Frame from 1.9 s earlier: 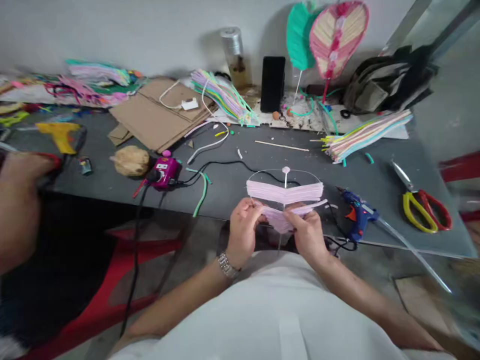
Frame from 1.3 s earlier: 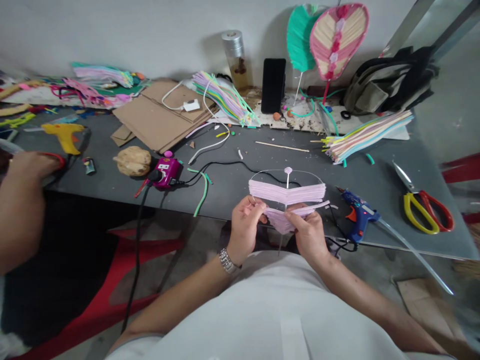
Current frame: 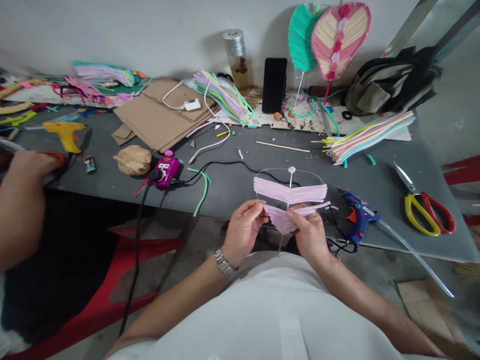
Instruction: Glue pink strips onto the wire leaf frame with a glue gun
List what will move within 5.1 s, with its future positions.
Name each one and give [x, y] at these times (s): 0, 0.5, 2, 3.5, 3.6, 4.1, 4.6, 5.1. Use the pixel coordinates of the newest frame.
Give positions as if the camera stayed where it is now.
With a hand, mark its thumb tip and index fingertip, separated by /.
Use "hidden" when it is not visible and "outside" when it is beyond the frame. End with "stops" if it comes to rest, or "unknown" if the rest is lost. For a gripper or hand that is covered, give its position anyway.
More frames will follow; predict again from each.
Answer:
wire leaf frame with pink strips: [289, 202] [291, 203] [301, 200] [304, 201] [305, 201] [307, 201] [305, 200] [304, 199]
left hand: [264, 205]/[263, 205] [267, 201]/[260, 203] [282, 199]/[272, 193] [285, 194]/[274, 198] [286, 193]/[277, 197] [287, 200]/[279, 195] [286, 198]/[280, 199] [287, 203]/[281, 199]
right hand: [287, 212]/[290, 214] [289, 211]/[292, 212] [297, 211]/[300, 214] [300, 212]/[301, 214] stops

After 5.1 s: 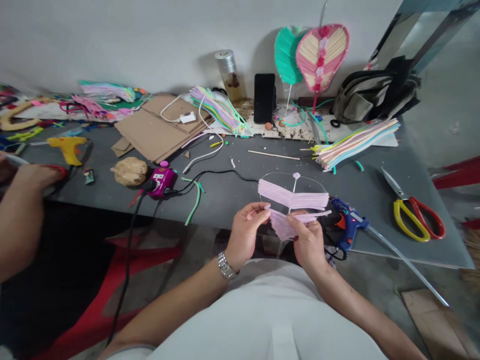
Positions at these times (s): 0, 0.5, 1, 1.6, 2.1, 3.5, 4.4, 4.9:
left hand: [272, 211]/[268, 207] [272, 208]/[268, 208] [273, 213]/[269, 208] [272, 211]/[271, 206] [267, 214]/[270, 214] [264, 216]/[262, 217] [266, 212]/[264, 210] [266, 212]/[265, 207]

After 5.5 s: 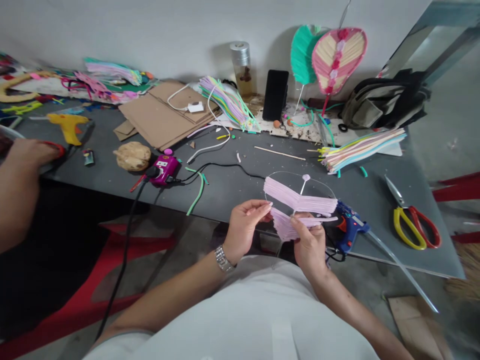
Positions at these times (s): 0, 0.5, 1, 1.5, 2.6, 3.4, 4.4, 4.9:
wire leaf frame with pink strips: [296, 208] [295, 209] [295, 209] [298, 206] [258, 230] [267, 221] [266, 222] [263, 220]
blue glue gun: [353, 224] [353, 224] [353, 224] [353, 224] [353, 224] [352, 222] [306, 216] [286, 223]
left hand: [273, 206]/[271, 206] [274, 210]/[271, 205] [275, 208]/[273, 210] [276, 209]/[276, 206] [255, 212]/[255, 211] [257, 204]/[256, 206] [254, 205]/[258, 206] [256, 200]/[257, 202]
right hand: [292, 219]/[295, 221] [292, 220]/[295, 222] [290, 220]/[294, 221] [294, 216]/[297, 219] [270, 229]/[265, 234] [344, 233]/[360, 245] [295, 228]/[292, 230] [280, 233]/[284, 235]

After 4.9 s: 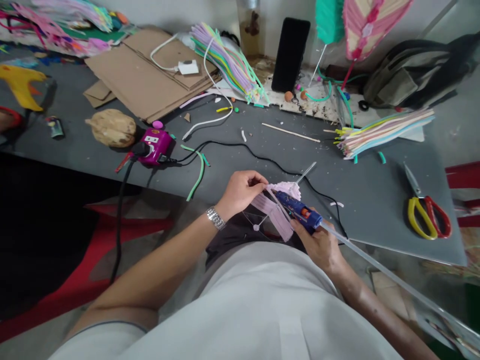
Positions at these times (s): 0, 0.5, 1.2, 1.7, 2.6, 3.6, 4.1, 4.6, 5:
blue glue gun: [300, 212] [288, 209] stops
right hand: [293, 222]/[295, 224] [287, 218]/[290, 217] [288, 219]/[289, 215] [288, 219]/[288, 215] [294, 217]/[290, 216] [294, 217]/[291, 218] [290, 218]/[289, 214] [293, 216]/[291, 218] [294, 216]/[292, 217]

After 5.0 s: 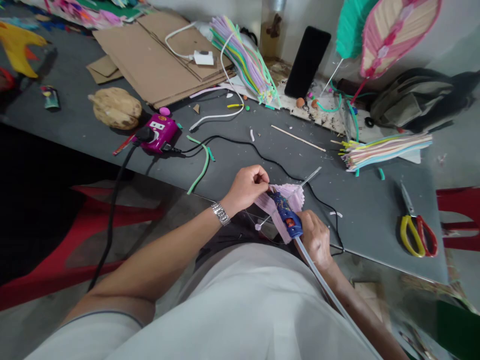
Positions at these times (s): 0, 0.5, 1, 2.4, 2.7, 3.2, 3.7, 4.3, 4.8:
wire leaf frame with pink strips: [275, 209] [274, 210] [274, 210] [284, 205] [277, 209] [275, 209] [274, 210] [284, 204] [297, 211]
blue glue gun: [287, 215] [285, 215] [288, 215] [354, 216] stops
left hand: [265, 185]/[266, 184] [265, 186]/[266, 185] [265, 186]/[266, 184] [271, 184]/[268, 183] [269, 185]/[266, 182] [269, 185]/[267, 183] [267, 185]/[267, 183] [271, 183]/[266, 182] [283, 192]/[281, 196]
right hand: [295, 222]/[293, 222] [292, 222]/[291, 219] [295, 224]/[292, 221] [308, 203]/[304, 200] [279, 186]/[275, 188] [279, 193]/[272, 190] [277, 194]/[273, 194] [303, 197]/[307, 196] [303, 193]/[303, 200]

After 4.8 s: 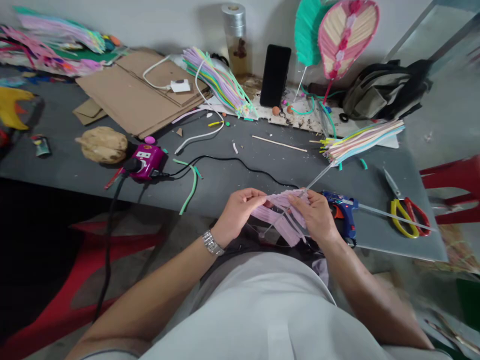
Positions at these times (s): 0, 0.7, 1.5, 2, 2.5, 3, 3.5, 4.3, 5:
wire leaf frame with pink strips: [284, 213] [288, 219] [291, 220] [292, 222] [293, 222] [294, 223] [297, 222] [298, 225] [295, 218]
left hand: [268, 198]/[268, 201] [272, 207]/[270, 212] [268, 211]/[267, 215] [272, 213]/[268, 217] [272, 214]/[267, 218] [271, 215]/[269, 220] [270, 213]/[269, 220] [275, 218]/[272, 222] [276, 211]/[271, 218]
right hand: [286, 195]/[289, 202] [290, 198]/[291, 206] [290, 201]/[292, 206] [289, 202]/[292, 208] [289, 202]/[291, 207] [290, 202]/[294, 209] [292, 201]/[295, 210] [293, 203]/[296, 211] [305, 205]/[302, 208]

